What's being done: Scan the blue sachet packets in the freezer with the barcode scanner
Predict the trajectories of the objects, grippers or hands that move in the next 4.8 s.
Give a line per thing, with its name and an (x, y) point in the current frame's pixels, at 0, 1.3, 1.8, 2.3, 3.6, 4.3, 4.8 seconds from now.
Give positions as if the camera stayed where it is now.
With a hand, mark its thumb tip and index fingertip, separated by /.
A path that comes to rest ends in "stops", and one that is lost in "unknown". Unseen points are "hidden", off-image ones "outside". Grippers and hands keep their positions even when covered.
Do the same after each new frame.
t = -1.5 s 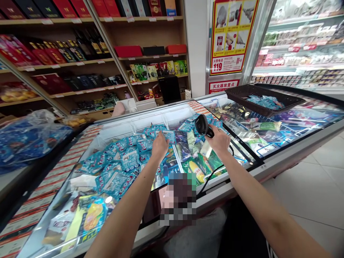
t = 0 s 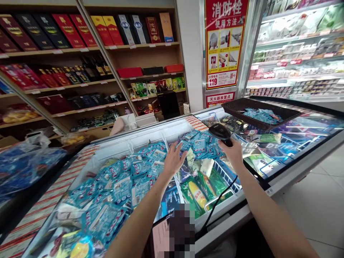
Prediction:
black barcode scanner: (220, 133) (210, 144) (201, 150) (185, 164) (180, 157) (178, 161) (178, 162)
blue sachet packet: (185, 145) (182, 158) (172, 158) (169, 158) (168, 157) stops
left hand: (186, 152)/(183, 143) (184, 159)/(180, 153) (173, 164)/(167, 150) (169, 163)/(167, 162) (169, 161)/(163, 154) stops
right hand: (220, 141)/(222, 142) (212, 152)/(215, 150) (207, 159)/(208, 151) (194, 170)/(190, 160) (190, 164)/(187, 155) (187, 167)/(186, 160) (187, 169)/(186, 161)

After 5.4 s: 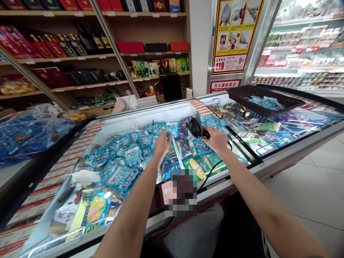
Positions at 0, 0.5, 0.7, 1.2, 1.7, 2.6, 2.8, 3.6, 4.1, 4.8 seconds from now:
black barcode scanner: (197, 129) (202, 131) (202, 132) (203, 132) (200, 135) (194, 140) (192, 141) (194, 139) stops
blue sachet packet: (172, 130) (159, 129) (156, 143) stops
blue sachet packet: hidden hidden hidden (194, 143) (184, 137) (179, 137) (179, 136) stops
left hand: (172, 135)/(166, 129) (171, 133)/(169, 127) (180, 133)/(178, 132) (202, 146)/(194, 147) (183, 140)/(180, 136) (179, 140)/(177, 135) (179, 140)/(177, 135) (179, 140)/(177, 135) (176, 139)/(174, 135) (177, 139)/(174, 134)
right hand: (203, 136)/(204, 129) (208, 138)/(209, 132) (209, 139)/(209, 132) (208, 139)/(209, 132) (206, 142)/(206, 134) (202, 146)/(201, 139) stops

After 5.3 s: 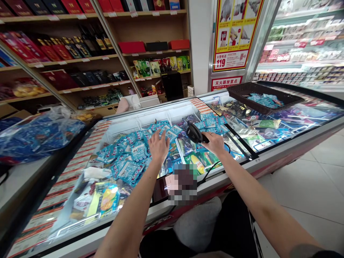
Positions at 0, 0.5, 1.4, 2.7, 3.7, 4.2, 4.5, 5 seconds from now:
black barcode scanner: (196, 134) (197, 133) (204, 128) (199, 132) stops
left hand: (170, 139)/(167, 131) (174, 142)/(176, 135) (185, 136)/(180, 134) (183, 137)/(179, 128) (182, 138)/(180, 129) (182, 138)/(180, 129) (181, 138)/(179, 129) (179, 138)/(172, 128)
right hand: (202, 140)/(202, 134) (203, 139)/(203, 133) (208, 135)/(210, 129) (204, 139)/(205, 132) stops

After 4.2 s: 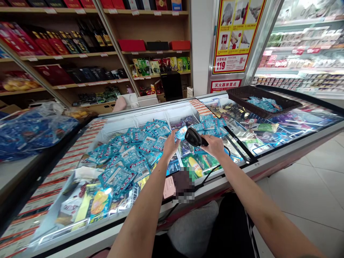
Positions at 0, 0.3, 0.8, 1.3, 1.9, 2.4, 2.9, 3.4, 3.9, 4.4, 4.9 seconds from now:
black barcode scanner: (195, 138) (195, 136) (196, 136) (202, 131) (203, 131) (200, 132) (194, 138) (193, 139) (192, 140) (192, 139) (198, 133)
blue sachet packet: (181, 133) (180, 134) (175, 133) (162, 133) hidden hidden hidden hidden hidden hidden hidden
blue sachet packet: hidden hidden hidden hidden (198, 142) (176, 134) (178, 134) (179, 134) (179, 134) (179, 134) (174, 133)
left hand: (180, 140)/(179, 131) (179, 140)/(178, 130) (177, 140)/(171, 129) (168, 139)/(170, 134) (204, 148)/(193, 142) (178, 138)/(174, 131) (177, 138)/(174, 130) (177, 137)/(175, 130) (178, 138)/(175, 130) (178, 138)/(176, 130) (175, 137)/(170, 130)
right hand: (201, 144)/(201, 137) (201, 143)/(201, 136) (201, 142)/(202, 136) (205, 138)/(208, 132) (207, 138)/(209, 132) (205, 140)/(206, 133) (201, 143)/(200, 137) (199, 144)/(198, 138) (199, 144)/(198, 138) (198, 145)/(198, 139) (203, 139)/(204, 133)

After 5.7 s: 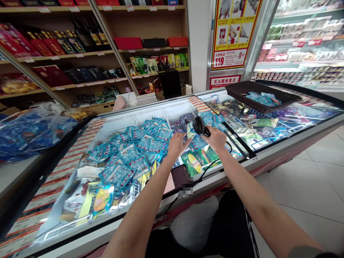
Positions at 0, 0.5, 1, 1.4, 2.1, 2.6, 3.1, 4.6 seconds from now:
black barcode scanner: (200, 127) (200, 127) (197, 129) (192, 134) (191, 136) (190, 136) (190, 136) (193, 133)
blue sachet packet: (197, 141) (193, 138) (178, 134) (177, 134) (176, 136) (176, 135) (176, 136) (174, 133)
left hand: (191, 139)/(188, 134) (194, 143)/(189, 134) (178, 136)/(176, 130) (176, 136)/(176, 130) (176, 136)/(177, 131) (176, 136)/(177, 131) (177, 136)/(177, 130) (173, 135)/(170, 128)
right hand: (204, 134)/(206, 128) (205, 134)/(206, 127) (202, 135)/(203, 129) (199, 139)/(197, 132) (198, 142)/(196, 135) (198, 142)/(196, 135) (197, 142)/(196, 135) (199, 138)/(199, 132)

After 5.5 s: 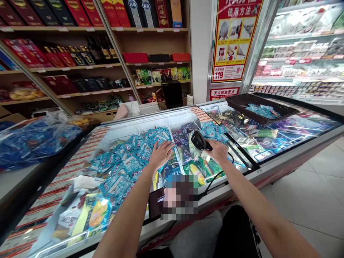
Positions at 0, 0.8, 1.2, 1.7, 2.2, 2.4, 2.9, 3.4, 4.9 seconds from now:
black barcode scanner: (200, 141) (207, 134) (216, 125) (230, 119) (230, 120) (227, 121) (210, 125) (195, 135) (184, 143)
bunch of blue sachet packets: (214, 131) (214, 131) (214, 131) (217, 124) (213, 128) (209, 131) (190, 144) (183, 151) (183, 151)
left hand: (172, 151)/(176, 145) (162, 149)/(168, 143) (184, 143)/(185, 137) (224, 132)/(220, 122) (223, 133)/(221, 126) (220, 136)/(219, 128) (204, 143)/(203, 136) (181, 142)/(182, 137) (166, 149)/(161, 142)
right hand: (206, 147)/(206, 141) (210, 141)/(212, 134) (215, 132)/(219, 130) (229, 123)/(228, 128) (229, 122)/(228, 128) (226, 123)/(225, 129) (210, 131)/(213, 132) (200, 142)/(201, 133) (190, 148)/(190, 141)

